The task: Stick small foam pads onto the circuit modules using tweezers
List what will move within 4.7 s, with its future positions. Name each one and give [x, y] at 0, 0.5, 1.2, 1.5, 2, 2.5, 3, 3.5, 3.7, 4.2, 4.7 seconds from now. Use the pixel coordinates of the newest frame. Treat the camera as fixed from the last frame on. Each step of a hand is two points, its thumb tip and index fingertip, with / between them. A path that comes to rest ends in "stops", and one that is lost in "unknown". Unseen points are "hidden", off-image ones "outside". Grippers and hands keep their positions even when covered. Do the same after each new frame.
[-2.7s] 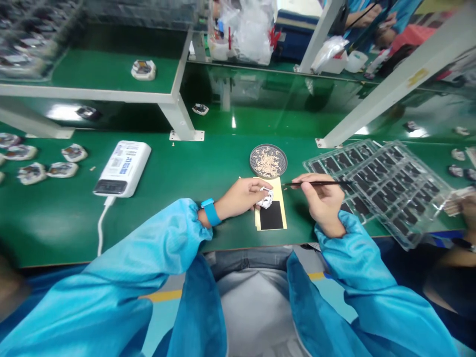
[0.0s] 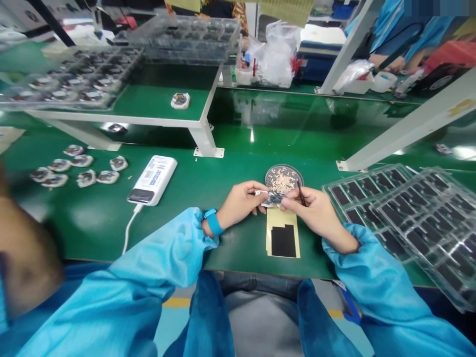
black tweezers: [301, 193] [292, 195] [297, 192] [295, 191] [292, 189] [292, 193] [286, 197] [300, 184] [285, 196] [289, 197] [305, 179]
white circuit module: [271, 198] [269, 197] [273, 195] [274, 193] [276, 195] [271, 195] [270, 194] [270, 193] [274, 199] [273, 207] [261, 142]
left hand: [272, 195]/[268, 192] [267, 188]/[272, 189] [275, 203]/[274, 185] [277, 202]/[276, 186] [275, 198]/[278, 191] [270, 198]/[277, 190] [269, 199]/[277, 191] [267, 196]/[270, 186] [269, 199]/[272, 190] [271, 202]/[276, 194] [261, 147]/[257, 138]
right hand: [281, 201]/[284, 201] [274, 201]/[280, 210] [276, 196]/[282, 196] [274, 196]/[278, 191] [272, 194]/[277, 195] [278, 198]/[278, 194] [276, 200]/[274, 195] [291, 185]/[287, 181] [277, 201]/[273, 189] [278, 201]/[277, 197] [295, 180]/[291, 183]

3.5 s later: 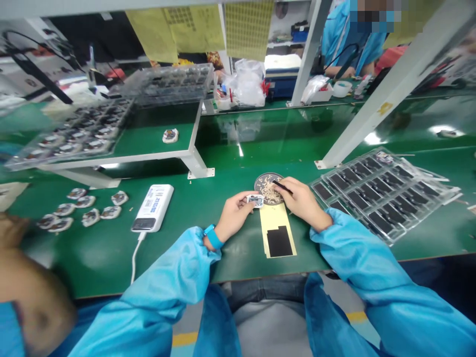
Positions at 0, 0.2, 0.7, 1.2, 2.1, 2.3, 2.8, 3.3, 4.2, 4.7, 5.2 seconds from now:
black tweezers: [283, 187] [272, 200] [275, 201] [286, 183] [284, 197] [281, 193] [280, 195] [283, 195] [283, 203] [282, 206] [285, 203]
white circuit module: [255, 200] [258, 204] [258, 211] [242, 159] [217, 162] stops
white circuit module: [170, 135] [170, 135] [170, 135] [170, 135] [189, 147] [227, 190] [234, 201] [239, 200] [249, 210] [252, 212] [248, 208]
left hand: [257, 203]/[259, 194] [259, 206]/[261, 198] [261, 208]/[265, 200] [246, 162]/[241, 154] [200, 156]/[182, 137] [239, 195]/[222, 176] [249, 213]/[230, 193] [252, 212]/[236, 194] [261, 224]/[250, 200] [263, 228]/[254, 201] [259, 223]/[249, 198]
right hand: [276, 190]/[272, 187] [265, 206]/[260, 196] [266, 206]/[266, 202] [278, 185]/[277, 188] [285, 183]/[280, 192] [274, 196]/[274, 192] [272, 199]/[273, 199] [274, 197]/[275, 199] [270, 207]/[268, 203] [269, 211]/[266, 205] [275, 207]/[272, 203]

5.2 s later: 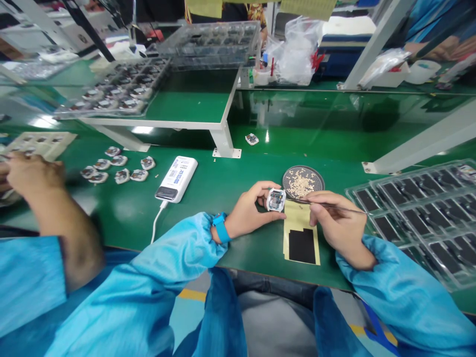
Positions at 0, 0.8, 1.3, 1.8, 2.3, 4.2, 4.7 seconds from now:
white circuit module: [276, 200] [273, 198] [273, 198] [258, 180] [233, 164] [174, 133] [171, 134]
left hand: [287, 220]/[278, 190] [286, 217]/[275, 188] [285, 218]/[273, 188] [273, 195]/[257, 171] [252, 174]/[230, 154] [192, 138]/[166, 123] [185, 135]/[164, 124]

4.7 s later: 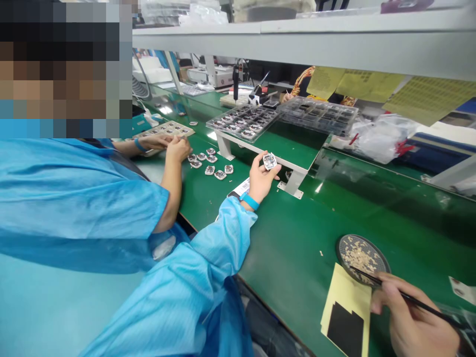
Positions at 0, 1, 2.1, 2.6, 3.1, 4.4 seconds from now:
white circuit module: [269, 161] [273, 165] [278, 166] stops
left hand: [282, 166]/[268, 152] [286, 171]/[272, 158] [292, 172]/[277, 158] [292, 173]/[278, 153] [293, 174]/[279, 152] [292, 174]/[275, 151]

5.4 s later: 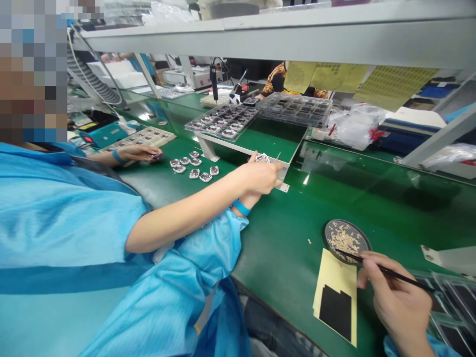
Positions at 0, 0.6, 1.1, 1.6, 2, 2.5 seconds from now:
black tweezers: [383, 269] [384, 269] [379, 271] [377, 268] [371, 266] [312, 265]
right hand: [365, 262]/[364, 265] [365, 260]/[362, 263] [359, 263]/[357, 260] [358, 261]/[356, 259] [354, 261]/[350, 262] [315, 265]/[309, 255]

